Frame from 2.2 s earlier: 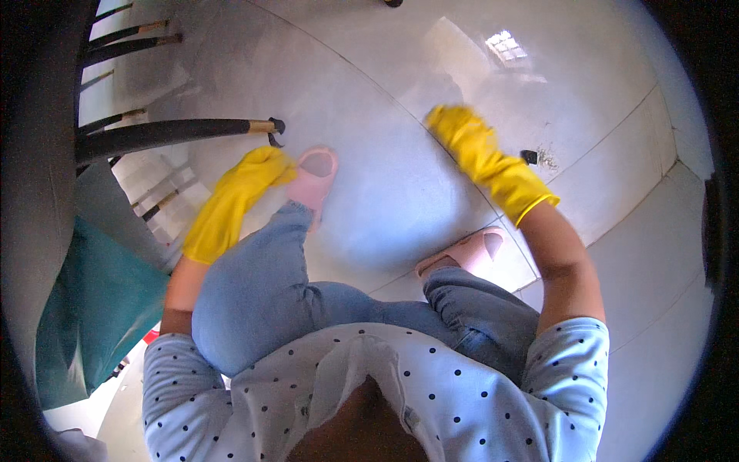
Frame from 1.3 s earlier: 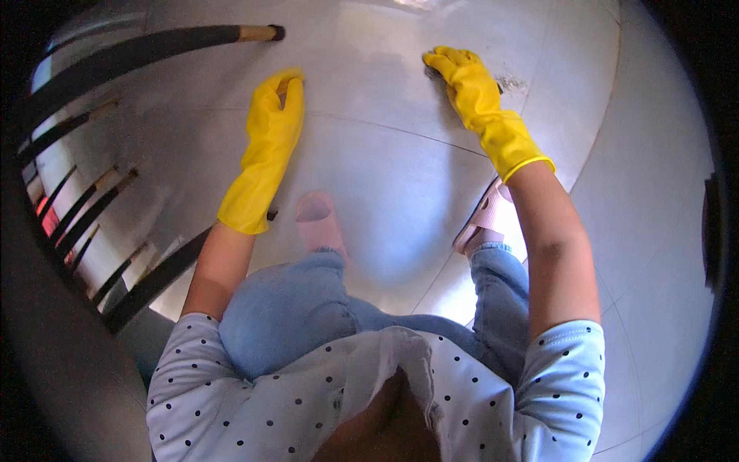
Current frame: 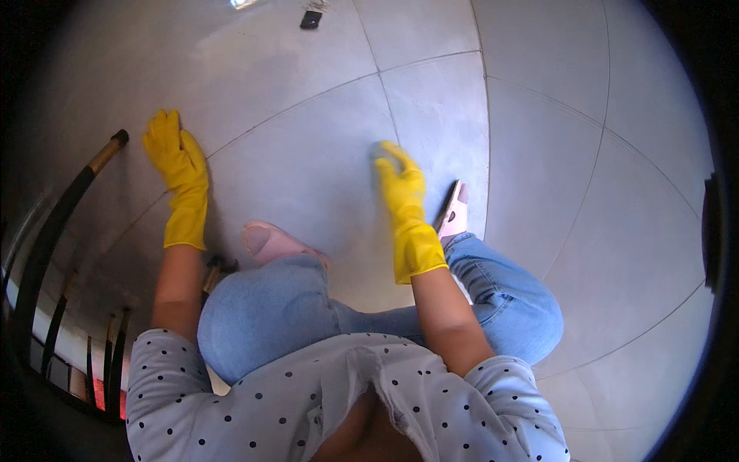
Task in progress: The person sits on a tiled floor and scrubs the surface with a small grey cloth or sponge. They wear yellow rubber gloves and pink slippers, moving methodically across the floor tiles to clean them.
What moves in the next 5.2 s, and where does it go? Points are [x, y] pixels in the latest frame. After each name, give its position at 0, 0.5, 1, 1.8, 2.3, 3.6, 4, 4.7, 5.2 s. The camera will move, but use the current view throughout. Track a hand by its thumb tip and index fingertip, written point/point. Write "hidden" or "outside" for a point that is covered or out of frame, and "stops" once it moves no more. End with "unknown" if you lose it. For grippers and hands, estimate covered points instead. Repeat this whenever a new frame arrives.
grey cleaning cloth: [380, 154] [410, 164] [422, 187] [449, 130] [459, 95] [383, 121] outside outside [240, 1]
left hand: [183, 133]/[175, 110] [179, 132]/[171, 112] [180, 133]/[172, 113] [182, 129]/[171, 108] [191, 127]/[182, 105] [188, 125]/[178, 103] [190, 128]/[179, 105] [199, 127]/[189, 104] [198, 127]/[188, 104]
right hand: [377, 158]/[383, 143] [403, 166]/[416, 155] [414, 186]/[424, 181] [437, 124]/[446, 121] [441, 87]/[453, 83] [357, 116]/[373, 107] outside outside outside

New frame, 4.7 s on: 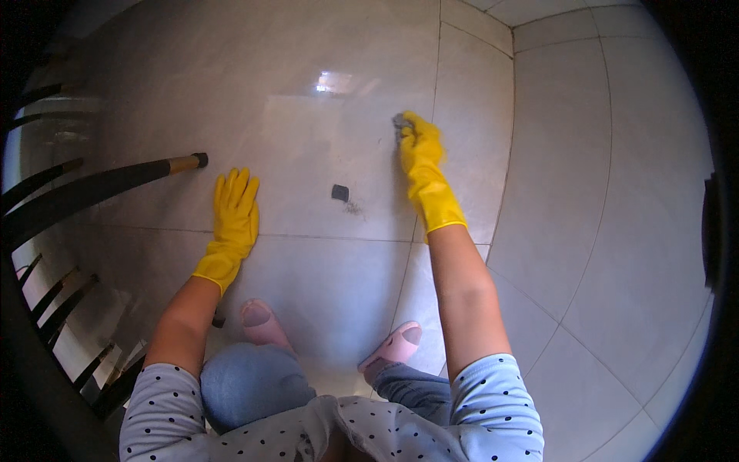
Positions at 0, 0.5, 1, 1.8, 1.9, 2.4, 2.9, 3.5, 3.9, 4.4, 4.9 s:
grey cleaning cloth: [401, 125] [331, 126] [410, 208] [331, 227] [331, 224] [347, 231] [387, 212] [327, 223] [322, 218] [313, 227] [320, 226]
left hand: [249, 202]/[253, 180] [249, 202]/[253, 181] [245, 197]/[249, 176] [244, 197]/[247, 176] [250, 200]/[252, 181] [338, 242]/[337, 197] [322, 206]/[322, 177] [312, 225]/[322, 216] [283, 240]/[281, 217] [268, 231]/[254, 204] [305, 232]/[288, 216]
right hand: [398, 133]/[396, 118] [343, 133]/[329, 123] [409, 206]/[406, 188] [343, 221]/[338, 205] [339, 222]/[340, 205] [366, 225]/[353, 209] [394, 208]/[386, 191] [376, 199]/[385, 181] [383, 196]/[385, 190] [359, 215]/[364, 211] [339, 228]/[342, 216]

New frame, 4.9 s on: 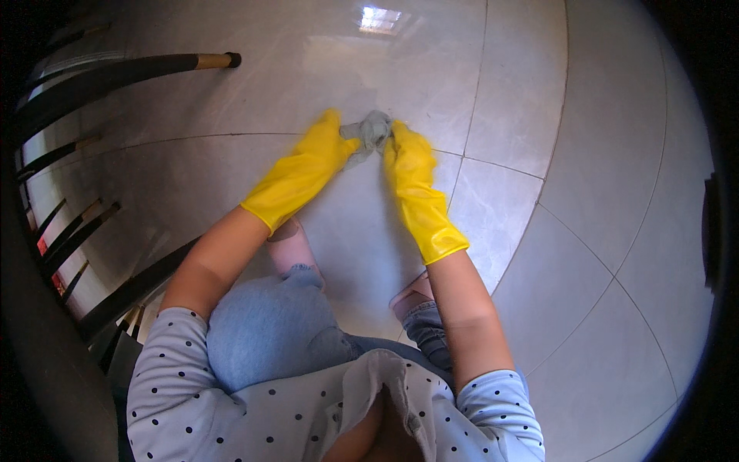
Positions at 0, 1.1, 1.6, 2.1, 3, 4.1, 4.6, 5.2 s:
grey cleaning cloth: [369, 134] [360, 140] [357, 139] [416, 130] [464, 119] [503, 61] [387, 113] [358, 129]
left hand: [353, 139]/[336, 122] [342, 155]/[351, 131] [319, 159]/[329, 135] [280, 121]/[280, 102] [277, 109]/[268, 69] [298, 148]/[273, 73] [298, 151]/[273, 74] [304, 151]/[280, 75]
right hand: [390, 137]/[394, 125] [364, 149]/[374, 125] [350, 148]/[362, 126] [420, 131]/[423, 123] [472, 115]/[475, 106] [504, 70]/[503, 60] [400, 117]/[389, 99] [361, 120]/[362, 116]

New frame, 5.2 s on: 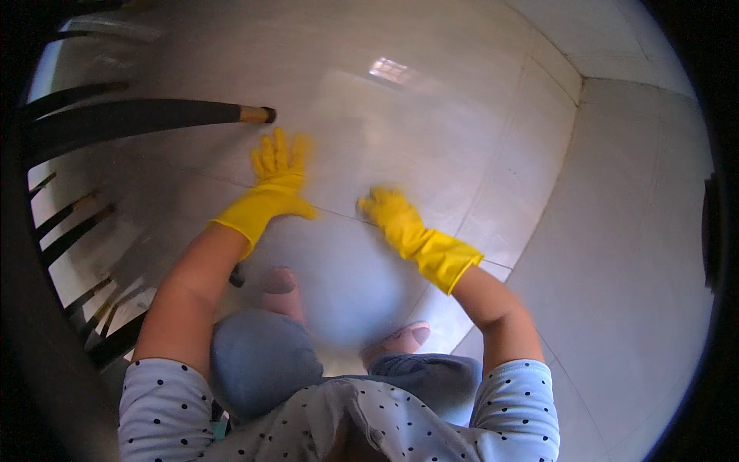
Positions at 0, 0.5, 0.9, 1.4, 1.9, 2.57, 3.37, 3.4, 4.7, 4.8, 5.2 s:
grey cleaning cloth: [361, 207] [515, 158] [376, 220] [357, 217] [433, 185] [376, 219] [371, 214] [370, 213] [390, 199] [379, 174] [346, 209]
right hand: [367, 201]/[367, 194] [512, 164]/[512, 153] [388, 214]/[392, 199] [369, 207]/[372, 198] [431, 188]/[430, 185] [381, 221]/[382, 208] [377, 215]/[372, 203] [380, 216]/[373, 203] [392, 201]/[386, 187] [381, 183]/[376, 165] [345, 202]/[352, 198]

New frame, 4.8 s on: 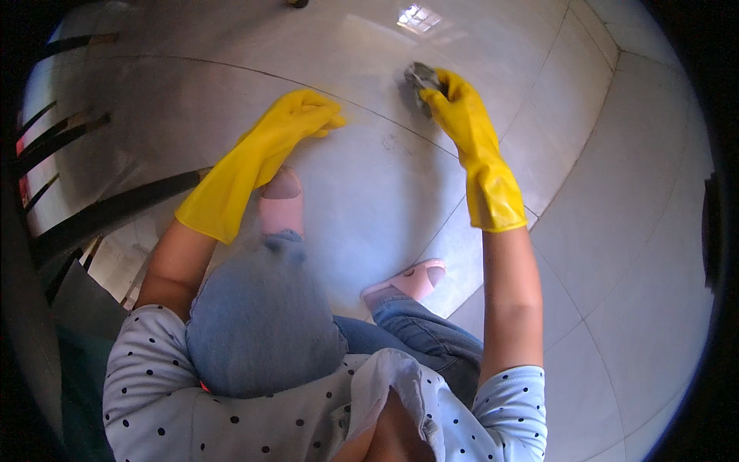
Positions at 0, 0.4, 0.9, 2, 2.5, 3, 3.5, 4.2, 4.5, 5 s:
grey cleaning cloth: [423, 84] [377, 123] [387, 153] [393, 127] [448, 64] [417, 207] [423, 179] [456, 120] [399, 157] [517, 137]
left hand: [325, 109]/[334, 106] [304, 116]/[312, 113] [313, 124]/[320, 120] [328, 74]/[333, 48] [330, 78]/[334, 53] [326, 71]/[331, 47] [345, 147]/[354, 126] [316, 278]/[326, 271] [302, 245]/[312, 222] [391, 202]/[375, 131]
right hand: [423, 93]/[420, 76] [378, 112]/[385, 114] [383, 161]/[390, 148] [396, 136]/[395, 125] [454, 72]/[453, 57] [421, 209]/[419, 212] [421, 190]/[424, 178] [463, 124]/[461, 117] [404, 169]/[406, 152] [525, 143]/[531, 136]

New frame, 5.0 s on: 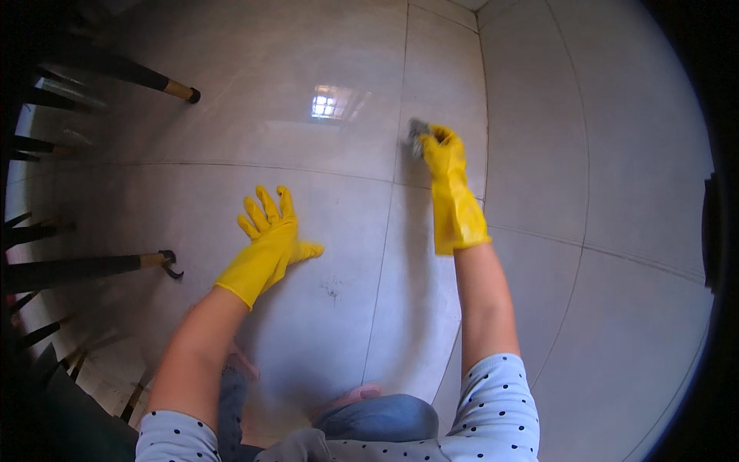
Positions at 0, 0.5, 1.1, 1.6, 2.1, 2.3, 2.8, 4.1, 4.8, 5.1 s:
grey cleaning cloth: [417, 136] [409, 116] [362, 181] [317, 282] [286, 281] [211, 247] [281, 331] [309, 360] [341, 241] [313, 302]
left hand: [322, 252]/[281, 189] [324, 256]/[282, 192] [267, 231]/[261, 198] [160, 313]/[159, 295] [165, 307]/[162, 288] [163, 307]/[160, 288] [156, 306]/[153, 287] [166, 297]/[165, 278] [212, 279]/[217, 258] [225, 279]/[233, 260]
right hand: [425, 136]/[430, 128] [407, 127]/[404, 116] [371, 193]/[365, 174] [327, 280]/[312, 268] [293, 281]/[278, 269] [218, 250]/[217, 238] [284, 331]/[276, 324] [316, 363]/[308, 357] [347, 254]/[340, 243] [329, 298]/[321, 282]

